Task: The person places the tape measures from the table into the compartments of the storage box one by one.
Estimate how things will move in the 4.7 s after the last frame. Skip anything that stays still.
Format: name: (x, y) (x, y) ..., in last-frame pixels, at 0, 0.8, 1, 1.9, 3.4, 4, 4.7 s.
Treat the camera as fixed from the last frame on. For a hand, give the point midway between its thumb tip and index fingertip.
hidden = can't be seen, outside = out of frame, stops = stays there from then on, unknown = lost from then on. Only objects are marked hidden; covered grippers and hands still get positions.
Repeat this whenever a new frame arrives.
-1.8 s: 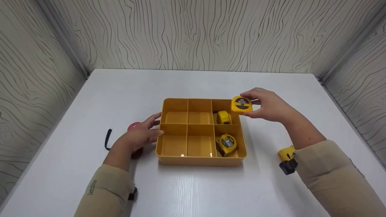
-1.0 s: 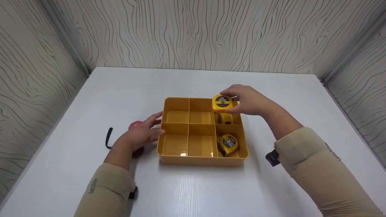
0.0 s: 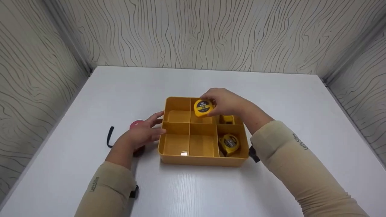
orange-yellow tape measure with black label: (203, 108) (204, 111) (205, 113) (204, 119) (201, 121) stops
right hand: (208, 113) (209, 116) (210, 118) (211, 116) (251, 106) (290, 115) (303, 140)

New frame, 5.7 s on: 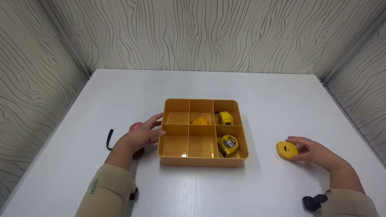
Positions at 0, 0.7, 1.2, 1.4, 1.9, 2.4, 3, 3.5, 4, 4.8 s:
plain yellow tape measure: (287, 150) (284, 142) (284, 136) (283, 132) (277, 124) (266, 121) (249, 120) (230, 124) (216, 131) (204, 135)
right hand: (291, 154) (288, 148) (289, 142) (288, 138) (282, 131) (271, 128) (253, 127) (236, 131) (222, 137) (210, 142)

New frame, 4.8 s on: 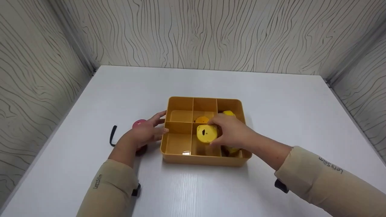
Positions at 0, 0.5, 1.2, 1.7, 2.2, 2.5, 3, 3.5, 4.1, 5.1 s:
plain yellow tape measure: (207, 134) (204, 137) (205, 145) stops
left hand: (174, 125) (174, 126) (174, 126) (174, 126) (174, 125) (174, 126) (174, 126) (175, 126) (174, 125) (150, 119)
right hand: (212, 141) (209, 144) (210, 144) (210, 141) (215, 129) (227, 119) (249, 112) (248, 124) (244, 129) (244, 129)

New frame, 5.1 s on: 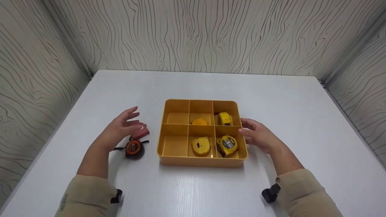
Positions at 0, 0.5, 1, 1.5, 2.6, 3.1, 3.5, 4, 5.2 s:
black and orange tape measure: (134, 149) (134, 149) (135, 150) (136, 146) (133, 129) (140, 119) (149, 111) (162, 103) (179, 91)
left hand: (147, 122) (142, 137) (142, 152) (143, 150) (141, 135) (148, 125) (157, 118) (169, 110) (185, 99)

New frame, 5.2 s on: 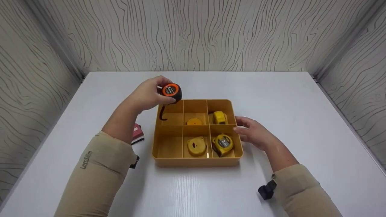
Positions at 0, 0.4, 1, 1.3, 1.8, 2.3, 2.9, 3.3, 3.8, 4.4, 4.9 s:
black and orange tape measure: (172, 92) (168, 102) (170, 112) (170, 114) (169, 116) (168, 114) (174, 121) stops
left hand: (178, 99) (175, 107) (175, 118) (176, 121) (175, 122) (174, 121) (174, 113) (171, 110) (148, 110) (139, 124) (137, 132)

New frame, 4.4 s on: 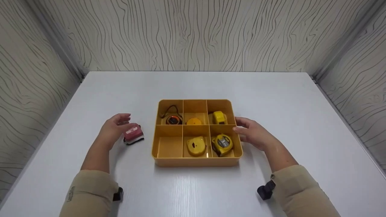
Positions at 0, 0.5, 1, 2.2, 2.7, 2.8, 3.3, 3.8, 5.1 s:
pink tape measure: (133, 132) (133, 132) (133, 131) (138, 121) (146, 114) (150, 114) (165, 118) (174, 125) (174, 137)
left hand: (138, 124) (137, 132) (137, 134) (142, 126) (149, 119) (152, 119) (166, 123) (174, 132) (176, 138)

